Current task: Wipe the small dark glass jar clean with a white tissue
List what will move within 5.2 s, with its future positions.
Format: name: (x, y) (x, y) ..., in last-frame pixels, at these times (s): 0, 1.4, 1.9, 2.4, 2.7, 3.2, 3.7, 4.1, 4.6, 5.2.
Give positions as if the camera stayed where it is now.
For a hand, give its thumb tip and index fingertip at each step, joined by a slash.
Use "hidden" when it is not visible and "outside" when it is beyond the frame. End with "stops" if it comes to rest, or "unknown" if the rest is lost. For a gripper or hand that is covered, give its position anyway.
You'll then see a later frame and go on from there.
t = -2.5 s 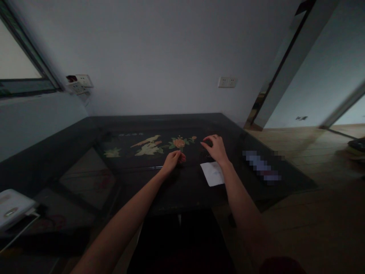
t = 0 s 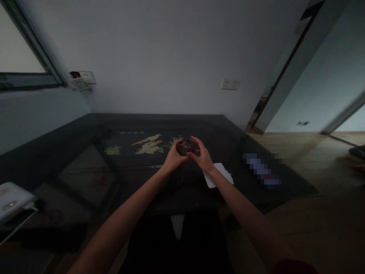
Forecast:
small dark glass jar: (187, 147) (147, 150) stops
white tissue: (218, 174) (218, 174) (215, 176) (214, 175) (204, 172) (145, 175) (139, 176) stops
left hand: (190, 155)/(184, 141) (153, 155)/(145, 146) (153, 156)/(145, 146) (154, 158)/(146, 143) (153, 156)/(145, 140) (143, 145)/(144, 144) (143, 145)/(144, 145) (144, 142)/(147, 141) (187, 180)/(182, 185) (185, 183)/(183, 187)
right hand: (186, 153)/(191, 137) (213, 164)/(216, 161) (213, 164)/(216, 163) (213, 167)/(216, 164) (203, 162)/(204, 161) (158, 168)/(152, 161) (148, 167)/(146, 165) (148, 164)/(152, 161) (182, 162)/(188, 170) (177, 167)/(185, 175)

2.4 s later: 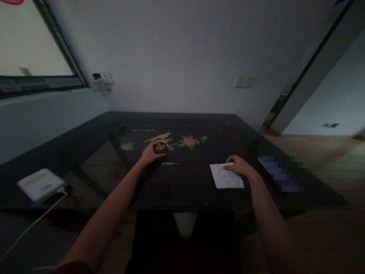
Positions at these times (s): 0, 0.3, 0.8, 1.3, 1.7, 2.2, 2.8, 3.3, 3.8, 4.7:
white tissue: (226, 176) (216, 172) (158, 170) (152, 172) stops
left hand: (164, 155)/(158, 141) (164, 153)/(157, 138) (155, 142)/(156, 142) (155, 143)/(156, 142) (157, 140)/(159, 139) (197, 179)/(192, 184) (195, 182)/(192, 185) stops
right hand: (224, 167)/(227, 165) (214, 162)/(214, 161) (168, 165)/(163, 158) (160, 164)/(158, 162) (160, 160)/(163, 158) (193, 161)/(199, 169) (188, 166)/(196, 174) stops

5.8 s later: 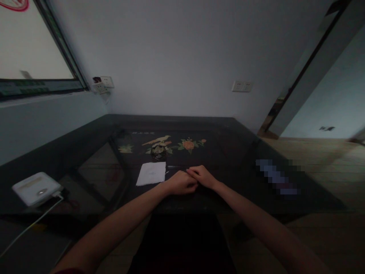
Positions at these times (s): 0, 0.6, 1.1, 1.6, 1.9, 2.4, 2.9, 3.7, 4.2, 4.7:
left hand: (194, 186)/(192, 188) (194, 187)/(192, 189) (194, 186)/(192, 188) (195, 186)/(192, 188) (194, 186)/(192, 188) (195, 186)/(192, 188) (195, 186)/(193, 188) (180, 156)/(180, 161) (154, 148)/(154, 145) (162, 154)/(158, 144)
right hand: (186, 171)/(194, 178) (187, 170)/(194, 178) (186, 170)/(195, 178) (187, 170)/(195, 178) (187, 170)/(195, 178) (187, 171)/(195, 178) (187, 170)/(195, 178) (187, 171)/(187, 173) (161, 163)/(165, 162) (163, 169)/(167, 163)

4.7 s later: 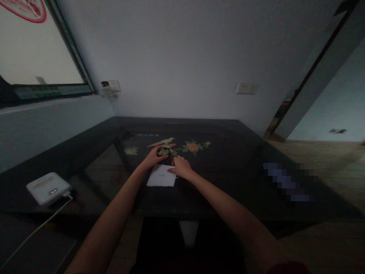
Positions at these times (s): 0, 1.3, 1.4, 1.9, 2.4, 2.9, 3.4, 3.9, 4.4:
small dark glass jar: (164, 155) (191, 169) (194, 172) (193, 174) (194, 174) (194, 173) (194, 173) (193, 165) (191, 165)
white tissue: (161, 176) (213, 172) (215, 173) (216, 172) (215, 169) (212, 169) (210, 164) (210, 153) (197, 164)
left hand: (167, 156)/(164, 146) (189, 179)/(189, 160) (191, 184)/(193, 162) (189, 185)/(191, 164) (192, 186)/(192, 165) (192, 187)/(193, 165) (194, 185)/(193, 166) (194, 176)/(189, 155) (193, 175)/(189, 155)
right hand: (168, 171)/(173, 166) (216, 169)/(216, 164) (216, 169)/(215, 163) (215, 162)/(212, 152) (214, 167)/(214, 160) (210, 170)/(208, 165) (211, 161)/(210, 159) (215, 156)/(213, 153) (197, 177)/(187, 170)

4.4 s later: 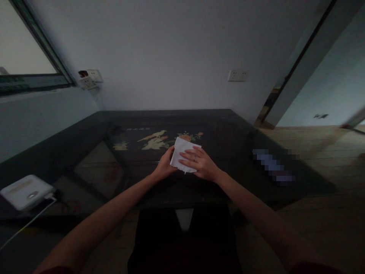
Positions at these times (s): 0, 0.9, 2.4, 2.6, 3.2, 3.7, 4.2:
white tissue: (184, 155) (185, 163) stops
right hand: (188, 168)/(178, 162) (185, 166)/(179, 163) (175, 176)/(176, 161) (177, 173)/(177, 161) (177, 172)/(178, 164) (183, 167)/(178, 166) (183, 163)/(181, 162)

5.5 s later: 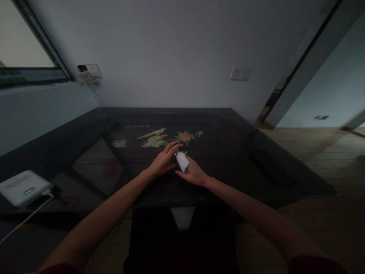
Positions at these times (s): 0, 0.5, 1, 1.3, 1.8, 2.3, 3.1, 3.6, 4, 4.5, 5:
left hand: (177, 162)/(182, 145) (176, 163)/(183, 147) (179, 163)/(183, 145) (179, 170)/(184, 150) (181, 164)/(183, 142) (184, 167)/(182, 146) (176, 162)/(180, 145) (178, 168)/(182, 149) (178, 166)/(182, 147) (179, 174)/(184, 150) (183, 165)/(180, 141)
right hand: (176, 171)/(175, 158) (181, 164)/(177, 163) (179, 170)/(176, 160) (181, 167)/(178, 166) (183, 161)/(180, 160) (176, 170)/(179, 162) (178, 173)/(175, 168) (182, 166)/(178, 166) (179, 170)/(176, 165) (182, 168)/(180, 168) (181, 161)/(181, 160)

